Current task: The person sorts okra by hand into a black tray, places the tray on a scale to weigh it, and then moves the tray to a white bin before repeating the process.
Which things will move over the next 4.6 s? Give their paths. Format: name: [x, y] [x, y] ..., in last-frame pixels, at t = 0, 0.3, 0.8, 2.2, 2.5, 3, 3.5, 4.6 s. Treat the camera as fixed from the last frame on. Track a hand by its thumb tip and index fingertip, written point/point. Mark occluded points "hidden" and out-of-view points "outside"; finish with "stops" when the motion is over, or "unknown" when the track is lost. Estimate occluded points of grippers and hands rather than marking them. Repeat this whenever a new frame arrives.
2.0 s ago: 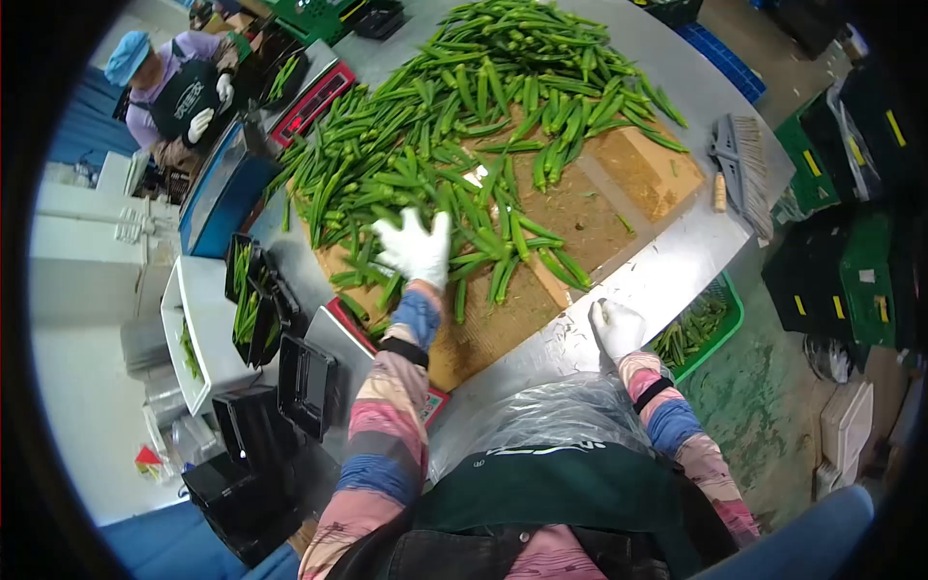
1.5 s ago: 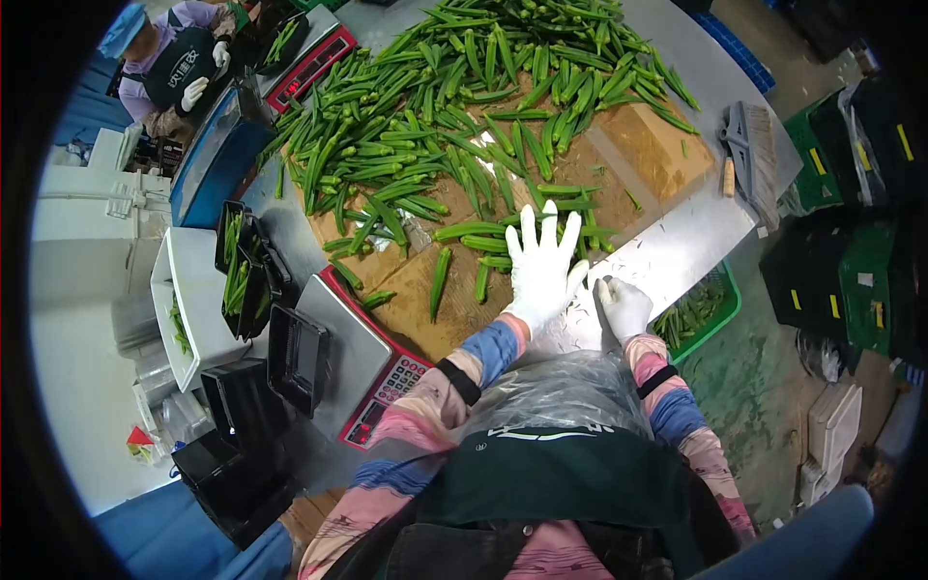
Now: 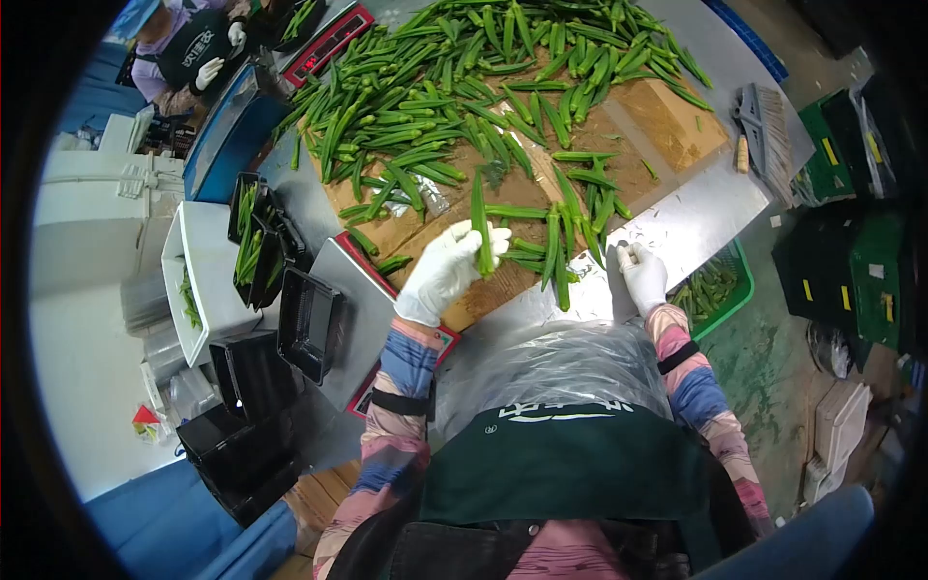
bunch of green okra: [481, 225] [491, 249] [456, 223] [424, 229] [460, 233] [458, 246] [500, 200] [500, 258]
small bunch of green okra: hidden hidden hidden [576, 252] [539, 250] [529, 278] [538, 283] [652, 235]
single okra pod: [567, 232] [566, 237] [691, 263] hidden hidden hidden hidden hidden
left hand: [478, 235]/[491, 225] [486, 258]/[499, 239] [480, 217]/[479, 214] [455, 248]/[451, 237] [459, 251]/[450, 240] [471, 237]/[472, 224] [501, 223]/[490, 211] [510, 253]/[514, 234]
right hand: [617, 249]/[621, 257] [545, 245]/[566, 242] [687, 275]/[694, 268] [570, 270]/[577, 252] [543, 257]/[542, 243] [549, 283]/[544, 272] [551, 294]/[554, 276] [648, 225]/[634, 209]

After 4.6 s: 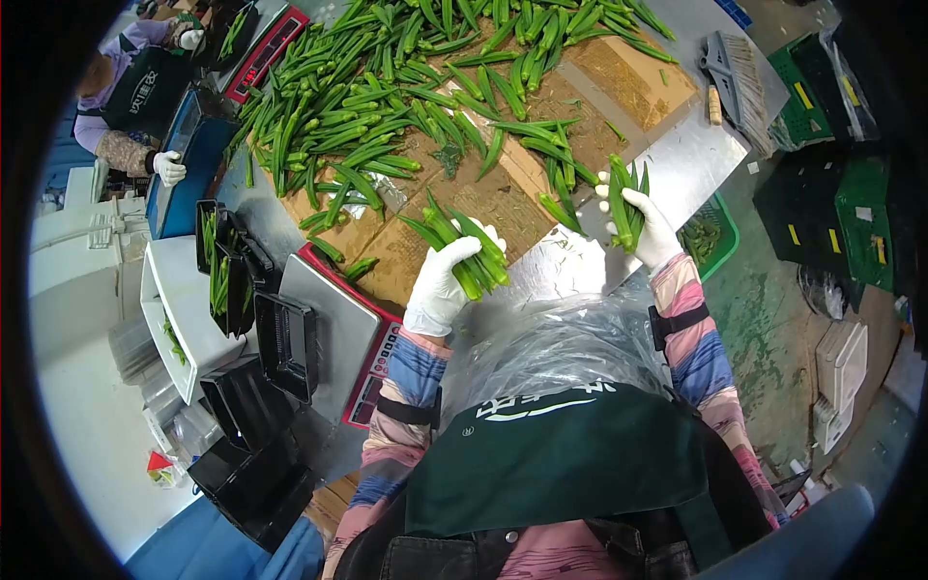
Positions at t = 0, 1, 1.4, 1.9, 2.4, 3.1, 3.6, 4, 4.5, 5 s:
bunch of green okra: [464, 251] [503, 260] [478, 266] [506, 284] [509, 288] [301, 334] [283, 346] stops
small bunch of green okra: [626, 203] [562, 270] [570, 261] [551, 274] [511, 292] [297, 340] [279, 353] [279, 353] hidden hidden
small bunch of green okra: hidden hidden hidden hidden hidden [483, 275] [483, 275] [511, 261] [503, 204] [532, 127]
left hand: [473, 245]/[475, 222] [509, 254]/[522, 227] [475, 260]/[485, 231] [489, 277]/[519, 256] [485, 280]/[530, 253] [243, 362]/[276, 304] [335, 310]/[322, 296] [501, 265]/[494, 259] [492, 218]/[490, 199] [532, 140]/[523, 113]
right hand: [621, 193]/[604, 177] [558, 262]/[535, 259] [556, 266]/[544, 268] [526, 287]/[517, 278] [501, 316]/[514, 265] [546, 287]/[526, 276] [549, 282]/[535, 276] [569, 272]/[557, 268] [563, 274]/[552, 270] [574, 262]/[564, 260]

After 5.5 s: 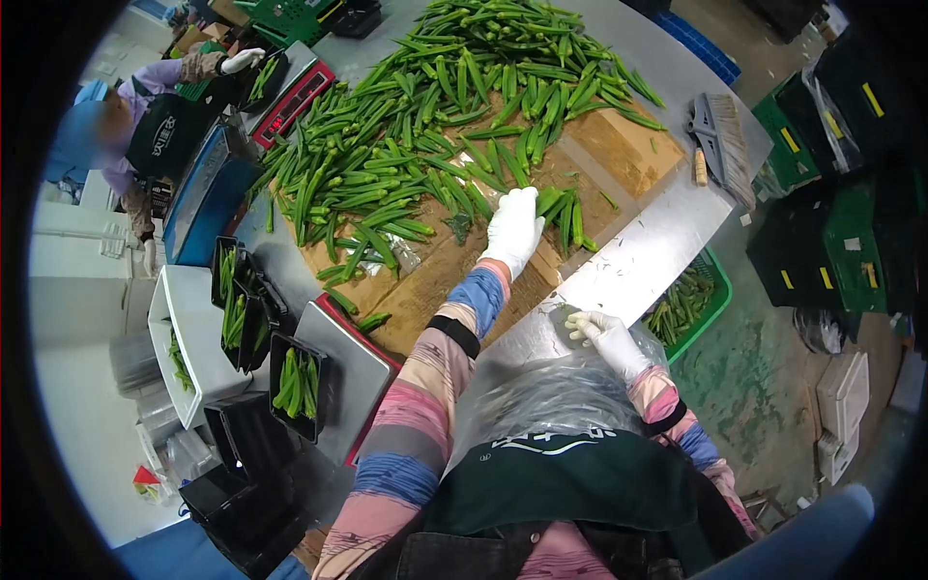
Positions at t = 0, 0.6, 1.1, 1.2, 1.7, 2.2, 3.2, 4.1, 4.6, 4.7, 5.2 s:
black plastic tray: [299, 386] [299, 386] [299, 386] [299, 386] [299, 386] [299, 386] [299, 386] [239, 337] [218, 280] stops
bunch of green okra: [296, 383] [296, 383] [296, 383] [296, 383] [296, 383] [296, 383] [296, 383] [239, 339] [213, 285] stops
small bunch of green okra: [542, 206] [534, 236] [296, 361] [289, 373] [285, 391] [285, 391] hidden hidden hidden hidden hidden
single okra pod: hidden hidden hidden hidden hidden [285, 414] [432, 404] [585, 338] [572, 344] [576, 342] [585, 338]
left hand: [542, 220]/[533, 192] [525, 233]/[552, 216] [304, 375]/[272, 356] [297, 392]/[269, 376] [266, 444]/[253, 436] [289, 438]/[281, 433] [419, 424]/[417, 408] [249, 385]/[257, 380] [216, 312]/[218, 306] [215, 310]/[221, 308] [200, 323]/[199, 321]
right hand: [576, 322]/[568, 320] [590, 330]/[581, 329] [591, 317]/[584, 319] [592, 314]/[585, 318] [593, 310]/[587, 316] [594, 308]/[589, 315] [478, 372]/[469, 372] [586, 314]/[586, 330] [571, 316]/[568, 326] stops

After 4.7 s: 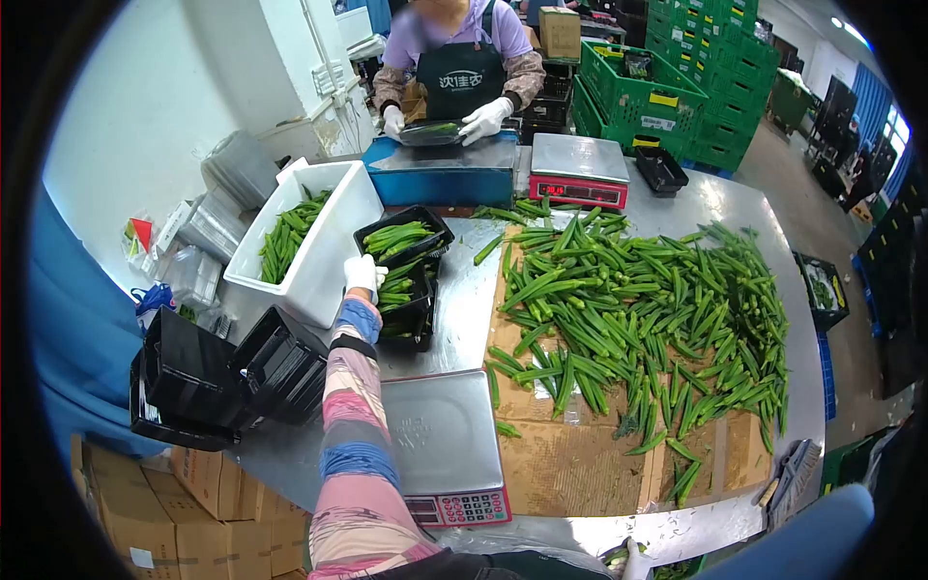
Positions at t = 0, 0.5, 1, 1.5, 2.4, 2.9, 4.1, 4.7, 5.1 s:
black plastic tray: hidden hidden [289, 376] [235, 355] [398, 446] stops
bunch of green okra: hidden hidden hidden hidden [673, 454] [688, 428] [723, 361] [741, 367] [744, 362]
small bunch of green okra: hidden hidden hidden [686, 482] [690, 469] [690, 485] [755, 394] [760, 386] [774, 401]
left hand: [370, 255]/[376, 260] [358, 256]/[355, 250] [272, 374]/[273, 386] [225, 354]/[229, 343] [665, 454]/[668, 444] [686, 434]/[689, 428] [722, 371]/[720, 354] [741, 402]/[744, 377] [740, 387]/[736, 368]
right hand: [631, 541]/[619, 543] [628, 536]/[614, 540] [632, 541]/[620, 550] [627, 542]/[615, 549] [681, 475]/[704, 471] [684, 498]/[699, 489] [750, 396]/[759, 404] [750, 384]/[757, 396] [775, 395]/[771, 394]

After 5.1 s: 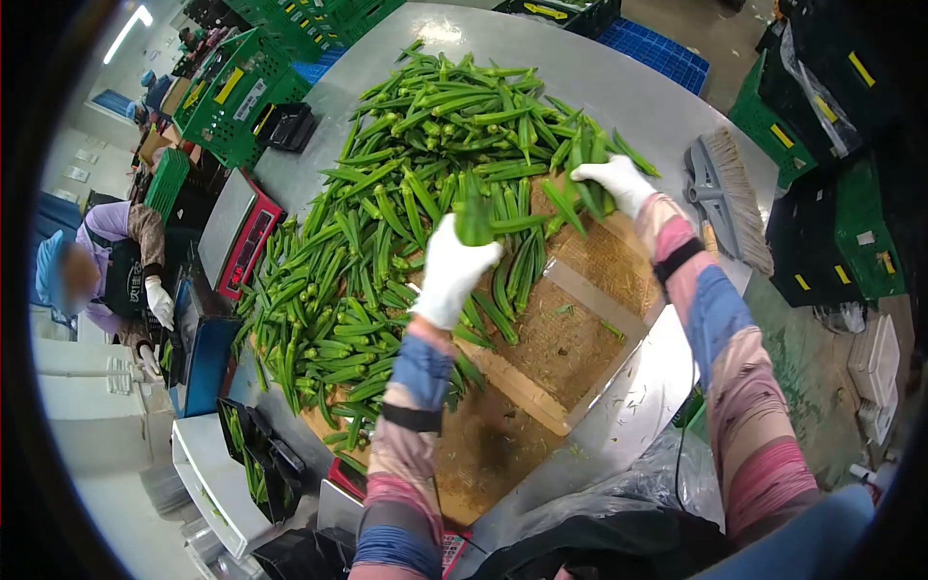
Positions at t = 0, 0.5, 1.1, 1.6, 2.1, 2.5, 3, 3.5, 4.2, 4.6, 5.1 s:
bunch of green okra: [473, 215] [474, 260] [501, 348] [536, 413] [535, 462] [515, 485] [454, 513] [339, 572] [353, 572] stops
small bunch of green okra: [587, 177] [565, 226] [559, 351] [563, 416] [539, 465] [521, 486] [459, 512] [340, 570] [353, 569] [353, 569] hidden
single okra pod: hidden hidden [623, 427] [623, 427] [623, 427] [623, 427] [637, 440] [625, 427] [594, 440] [580, 452] [576, 458]
left hand: [497, 245]/[476, 227] [457, 282]/[453, 249] [526, 394]/[516, 349] [544, 465]/[533, 418] [527, 503]/[557, 467] [467, 516]/[529, 478] [403, 546]/[454, 510] outside/[318, 568] outside outside outside
right hand: [576, 173]/[577, 171] [580, 222]/[566, 202] [543, 373]/[532, 352] [551, 442]/[540, 417] [540, 521]/[571, 455] [613, 504]/[608, 490] [651, 457]/[651, 449] [624, 453]/[625, 441] [596, 473]/[596, 465] [585, 484]/[584, 477] [580, 489]/[579, 481]

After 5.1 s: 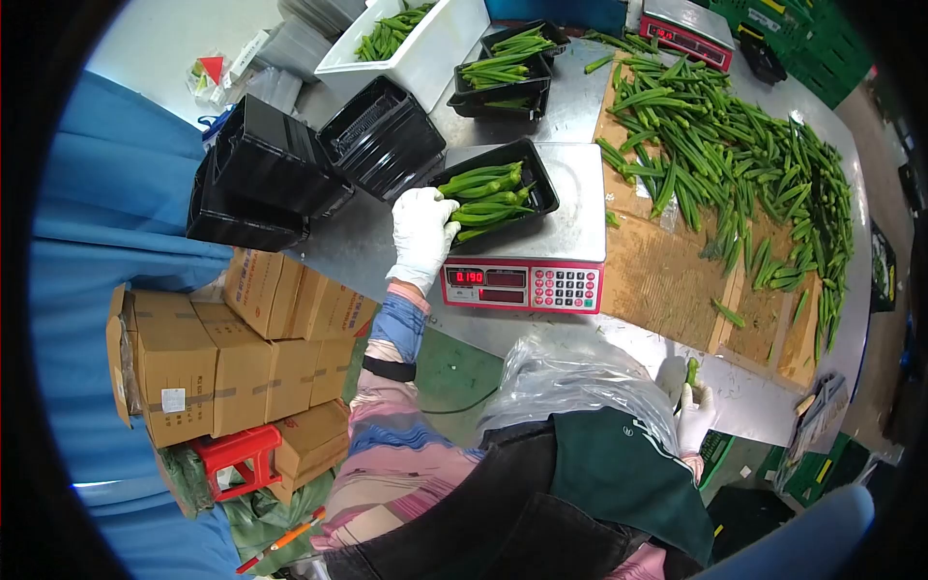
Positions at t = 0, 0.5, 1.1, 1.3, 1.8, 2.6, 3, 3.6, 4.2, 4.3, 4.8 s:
black plastic tray: [493, 193] [493, 193] [493, 193] [499, 188] [510, 27] [501, 84] stops
black plastic tray: hidden hidden hidden hidden hidden hidden [395, 134] [504, 171] [526, 188] stops
bunch of green okra: [486, 199] [486, 199] [486, 199] [493, 193] [501, 25] [499, 72] stops
single okra pod: [692, 373] [685, 354] [691, 369] [680, 367] [677, 364] [676, 352] [676, 350] [716, 338] [723, 319] [735, 334] [745, 379]
single okra pod: [478, 215] [608, 249] [680, 397] [674, 392] [673, 384] hidden hidden hidden hidden hidden hidden
left hand: [453, 223]/[456, 205] [582, 272]/[583, 254] [440, 213]/[411, 190] [455, 215]/[456, 214] [476, 44]/[475, 41] [449, 42]/[436, 27] [376, 124]/[378, 136] [485, 175]/[482, 174] [734, 238]/[733, 229] [722, 245]/[721, 225] [736, 280]/[737, 269]
right hand: [686, 388]/[690, 383] [690, 354]/[683, 340] [695, 367]/[684, 364] [684, 365]/[674, 360] [685, 355]/[674, 352] [671, 345]/[665, 348] [676, 344]/[667, 354] [718, 345]/[723, 340] [733, 327]/[741, 316] [742, 335]/[746, 330] [767, 379]/[764, 362]

